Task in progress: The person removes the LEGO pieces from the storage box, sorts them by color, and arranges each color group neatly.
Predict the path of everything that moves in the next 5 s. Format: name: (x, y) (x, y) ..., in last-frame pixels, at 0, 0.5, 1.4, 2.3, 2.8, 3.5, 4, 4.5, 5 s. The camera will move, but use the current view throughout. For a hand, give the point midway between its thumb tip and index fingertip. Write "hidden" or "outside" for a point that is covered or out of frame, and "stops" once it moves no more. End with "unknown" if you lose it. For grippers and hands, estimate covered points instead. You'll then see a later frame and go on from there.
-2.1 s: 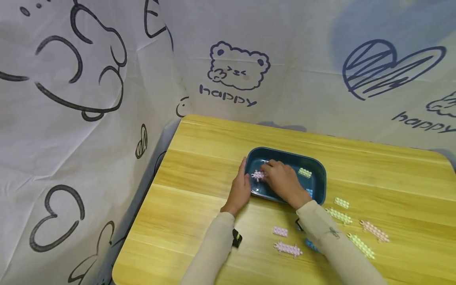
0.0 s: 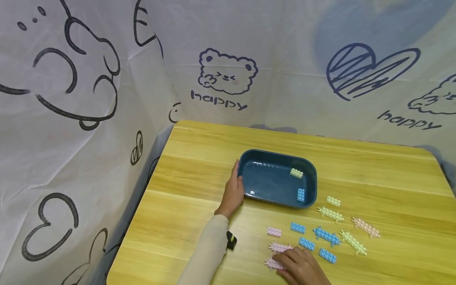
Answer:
small blue LEGO brick: (301, 195) (301, 195) (301, 195) (301, 195) hidden hidden (298, 187) (317, 196) (345, 231)
right hand: (269, 258) (269, 254) (280, 228) (286, 193) (287, 188) (289, 191) (289, 184) (307, 195) (333, 227)

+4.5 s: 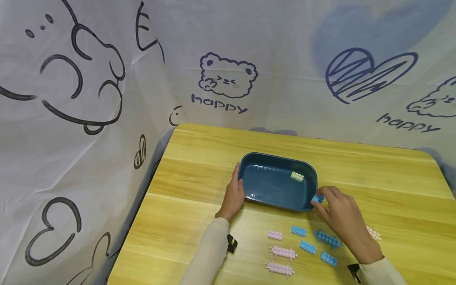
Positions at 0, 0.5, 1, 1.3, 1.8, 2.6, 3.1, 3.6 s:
small blue LEGO brick: (318, 199) (346, 234) (354, 262) (349, 270) stops
right hand: (308, 197) (333, 229) (338, 253) (333, 261) (333, 264) (333, 242) (319, 213) (291, 178)

